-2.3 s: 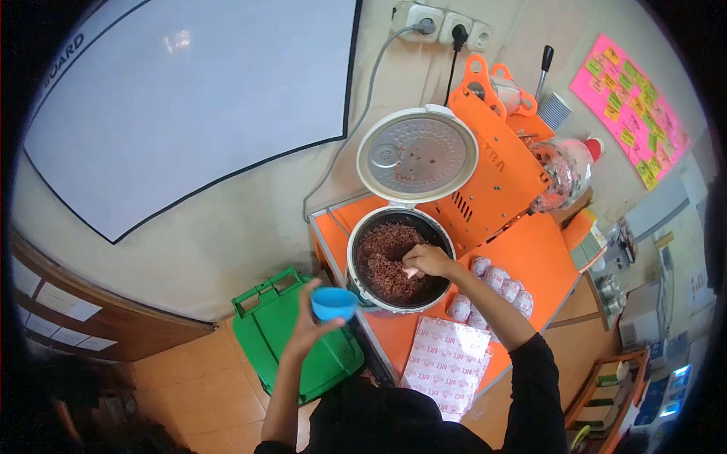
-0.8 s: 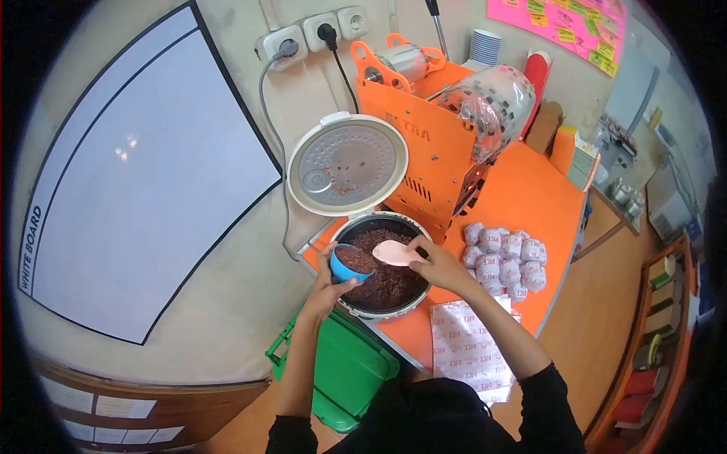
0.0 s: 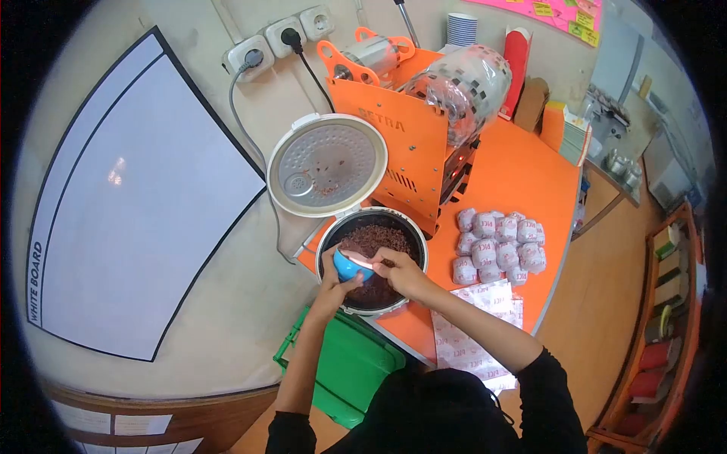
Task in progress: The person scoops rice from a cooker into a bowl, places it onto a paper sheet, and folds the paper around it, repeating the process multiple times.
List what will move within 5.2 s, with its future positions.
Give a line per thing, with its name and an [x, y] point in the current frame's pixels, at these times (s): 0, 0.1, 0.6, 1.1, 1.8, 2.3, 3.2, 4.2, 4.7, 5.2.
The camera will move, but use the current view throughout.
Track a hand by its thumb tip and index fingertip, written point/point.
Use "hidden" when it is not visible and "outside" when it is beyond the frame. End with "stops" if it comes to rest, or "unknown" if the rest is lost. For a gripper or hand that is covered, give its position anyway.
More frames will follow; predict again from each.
small blue bowl: [352, 264] [352, 265] [351, 273] [340, 261] [342, 264] [352, 269] [436, 310] [534, 288] stops
pink rice paddle: [360, 260] [365, 252] [358, 268] [367, 251] [366, 257] [358, 264] [390, 262] stops
molded portion of red rice: [356, 259] [358, 259] [349, 258] [340, 256] [342, 257] [376, 276] [441, 311] [476, 337] stops
left hand: [363, 279]/[344, 252] [365, 279]/[337, 251] [372, 283]/[335, 260] [320, 260]/[333, 249] [320, 254]/[343, 254] [328, 254]/[356, 258] [452, 336]/[425, 294] [466, 383]/[465, 381] [472, 378]/[470, 374] [468, 374]/[467, 369]
right hand: [374, 266]/[374, 267] [379, 260]/[377, 262] [372, 271]/[373, 274] [385, 258]/[380, 257] [383, 263]/[382, 262] [375, 272]/[373, 269] [460, 282]/[438, 302] [534, 297]/[547, 280] [493, 372]/[495, 368] [496, 370]/[499, 366]

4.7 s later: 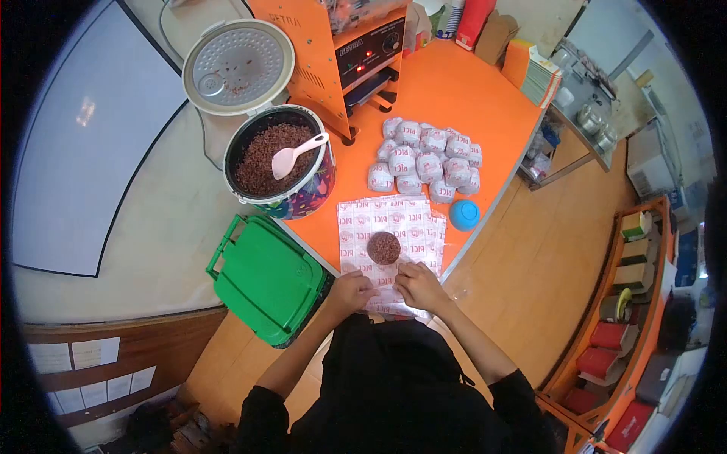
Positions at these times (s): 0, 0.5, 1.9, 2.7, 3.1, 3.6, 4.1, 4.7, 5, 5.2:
printed rice wrapping paper: [384, 249] [382, 247] [379, 239] [387, 229] [387, 229] [389, 245] [384, 246] [379, 245] stops
left hand: [374, 293]/[371, 288] [369, 287]/[368, 282] [345, 246]/[349, 248] [353, 234]/[359, 226] [373, 235]/[382, 230] [379, 260]/[390, 246] [364, 265]/[367, 259] [367, 243]/[369, 237] [373, 261]/[374, 249] [385, 268]/[375, 246]
right hand: [398, 290]/[401, 286] [401, 288]/[404, 284] [409, 251]/[411, 233] [386, 268]/[378, 243] [388, 268]/[382, 244] [390, 272]/[386, 256] [407, 264]/[407, 253] [398, 247]/[400, 239] [399, 262]/[404, 244] [399, 267]/[408, 242]

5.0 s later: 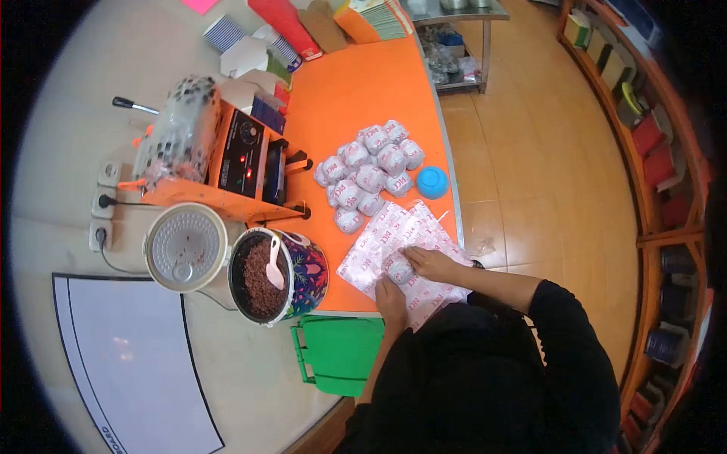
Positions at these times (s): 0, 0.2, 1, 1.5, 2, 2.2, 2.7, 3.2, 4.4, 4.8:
small blue bowl: [432, 182] [432, 182] [432, 182] [431, 182] [416, 196] [367, 262] [332, 323] [319, 323] [270, 334] [272, 265]
pink rice paddle: [274, 268] [274, 268] [274, 268] [274, 268] [274, 268] [274, 268] [242, 259] [251, 262] [271, 274] [250, 272]
printed rice wrapping paper: [398, 268] [398, 268] [372, 247] [348, 160] [353, 169] stops
left hand: [395, 283]/[387, 274] [408, 281]/[385, 272] [353, 232]/[359, 232] [352, 153]/[330, 158] [388, 243]/[354, 224] [364, 277]/[331, 264] [318, 341]/[291, 329] [303, 344]/[274, 333] [250, 352]/[248, 344] [237, 278]/[245, 283]
right hand: [413, 267]/[404, 251] [415, 272]/[403, 249] [389, 249]/[368, 231] [430, 198]/[433, 173] [400, 214]/[413, 194] [316, 260]/[321, 243] [249, 259]/[245, 257] [251, 263]/[249, 259] [257, 284]/[264, 276] [243, 279]/[253, 274]

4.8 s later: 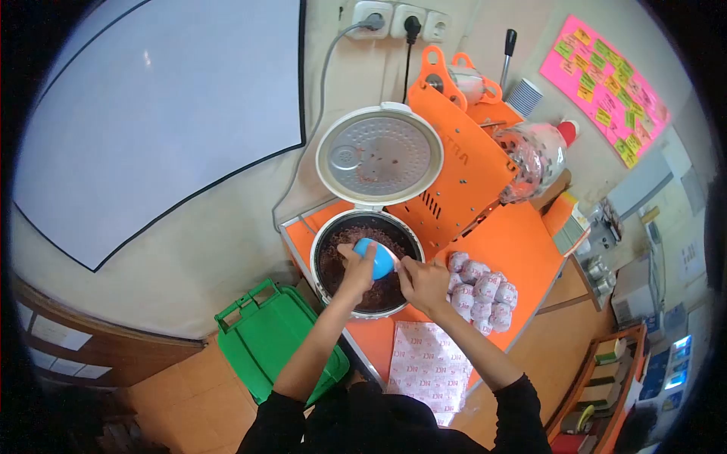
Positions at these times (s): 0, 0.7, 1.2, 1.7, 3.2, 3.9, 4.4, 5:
small blue bowl: [375, 259] [341, 244] [338, 257] [363, 259] [395, 311] [457, 363] [495, 348] [495, 348]
pink rice paddle: [393, 259] [360, 278] [390, 246] [385, 262] hidden [379, 279] stops
molded portion of red rice: hidden hidden hidden hidden [398, 313] [434, 371] stops
left hand: [374, 242]/[356, 245] [328, 229]/[334, 217] [337, 239]/[334, 234] [348, 230]/[365, 245] [410, 347]/[382, 301] [416, 403]/[410, 384] [410, 414]/[415, 410] [427, 409]/[423, 406]
right hand: [399, 264]/[409, 274] [369, 269]/[377, 266] [406, 249]/[414, 256] [413, 281]/[420, 281] [432, 304]/[407, 320] [464, 368]/[474, 353] [460, 390]/[463, 383] [446, 410]/[446, 405]

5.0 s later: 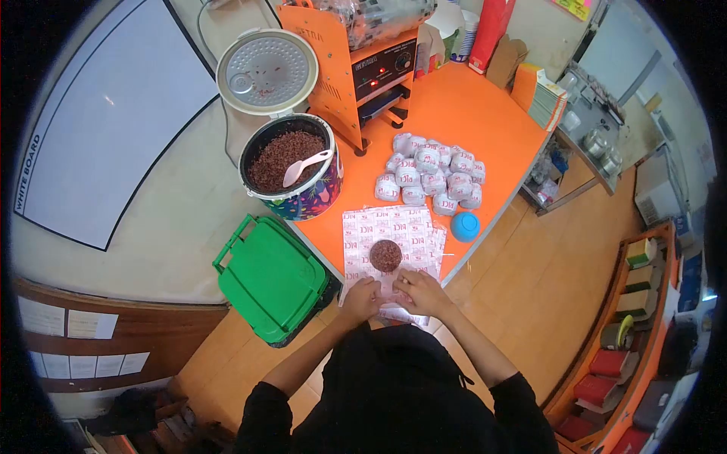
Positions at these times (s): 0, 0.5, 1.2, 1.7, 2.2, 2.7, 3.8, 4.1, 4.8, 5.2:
printed rice wrapping paper: [386, 255] [387, 244] [388, 242] stops
left hand: [382, 298]/[376, 294] [362, 265]/[360, 264] [348, 242]/[355, 252] [339, 244]/[347, 254] [346, 270]/[349, 283] [351, 251]/[347, 265] [350, 260]/[348, 271] [353, 256]/[353, 273] [358, 241]/[360, 232] [384, 237]/[388, 229]
right hand: [401, 296]/[400, 290] [421, 263]/[422, 256] [425, 238]/[427, 245] [378, 271]/[375, 249] [381, 271]/[377, 247] [383, 271]/[378, 247] [386, 271]/[379, 249] stops

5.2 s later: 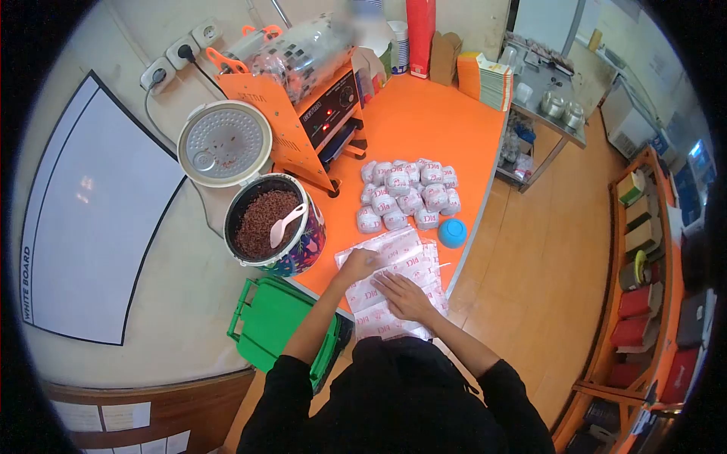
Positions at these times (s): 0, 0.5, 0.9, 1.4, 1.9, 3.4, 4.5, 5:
small blue bowl: [452, 233] [452, 233] [452, 233] [452, 233] [452, 233] [452, 233] [327, 301] [316, 285]
pink rice paddle: [284, 226] [284, 226] [284, 226] [284, 226] [284, 226] [284, 226] [275, 231] [270, 232]
printed rice wrapping paper: [385, 268] [390, 274] [387, 279] [382, 279] [386, 285] [345, 221] hidden hidden
left hand: [378, 268]/[380, 259] [383, 293]/[387, 277] [375, 300]/[373, 290] [368, 282]/[368, 274] [375, 297]/[371, 285] [353, 210]/[342, 210] [309, 302]/[281, 278] [284, 294]/[254, 268]
right hand: [393, 300]/[377, 282] [395, 302]/[387, 290] [408, 295]/[404, 285] [399, 270]/[395, 260] [403, 293]/[400, 274] [410, 266]/[407, 253] [278, 224]/[279, 214] [269, 226]/[267, 223]

